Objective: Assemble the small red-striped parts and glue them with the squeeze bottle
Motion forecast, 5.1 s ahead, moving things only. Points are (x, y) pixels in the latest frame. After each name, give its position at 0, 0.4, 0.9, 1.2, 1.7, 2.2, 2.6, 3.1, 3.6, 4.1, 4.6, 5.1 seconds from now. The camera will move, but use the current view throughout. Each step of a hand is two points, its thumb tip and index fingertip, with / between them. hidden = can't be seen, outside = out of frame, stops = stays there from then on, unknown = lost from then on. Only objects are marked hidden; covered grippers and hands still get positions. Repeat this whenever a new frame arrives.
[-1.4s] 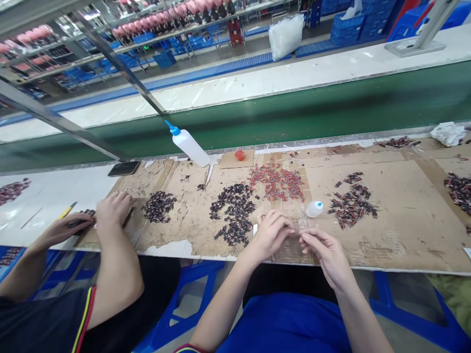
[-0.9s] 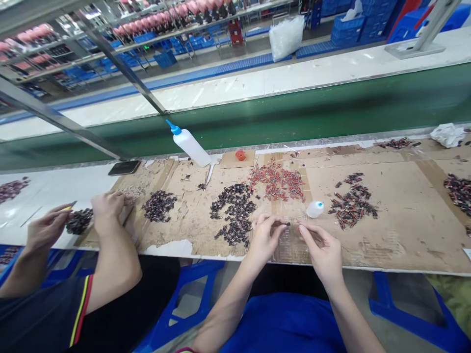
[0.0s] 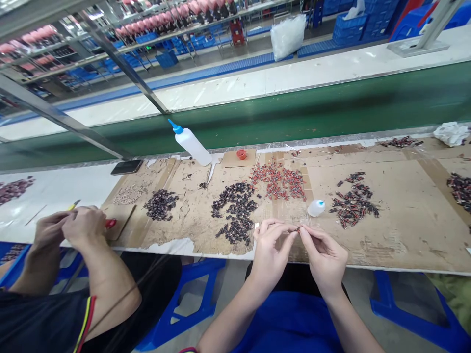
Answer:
small squeeze glue bottle with blue tip: (316, 208) (316, 208) (316, 208) (316, 208) (316, 208) (316, 208) (328, 210) (335, 217) (322, 225) (319, 224) (319, 224) (327, 209)
small red-striped part: (300, 227) (300, 230) (300, 229) (302, 230) (310, 230) (383, 197) stops
small black plastic part: (297, 228) (297, 231) (297, 229) (299, 231) (307, 231) (380, 195) stops
left hand: (293, 234)/(298, 232) (295, 236)/(300, 234) (293, 233)/(298, 232) (296, 235)/(301, 234) (297, 234)/(301, 228) (253, 223)/(253, 223) (262, 220)/(268, 220) (287, 231)/(292, 218) (288, 229)/(290, 220) (288, 229)/(290, 222) (289, 228)/(291, 222) (277, 218)/(281, 214)
right hand: (300, 232)/(299, 230) (303, 234)/(301, 232) (303, 233)/(300, 230) (303, 233)/(301, 231) (317, 231)/(315, 228) (316, 216)/(328, 201) (315, 214)/(327, 211) (328, 218)/(333, 216) (314, 222)/(319, 227) (313, 219)/(318, 231) (311, 220)/(316, 230) (318, 216)/(335, 215)

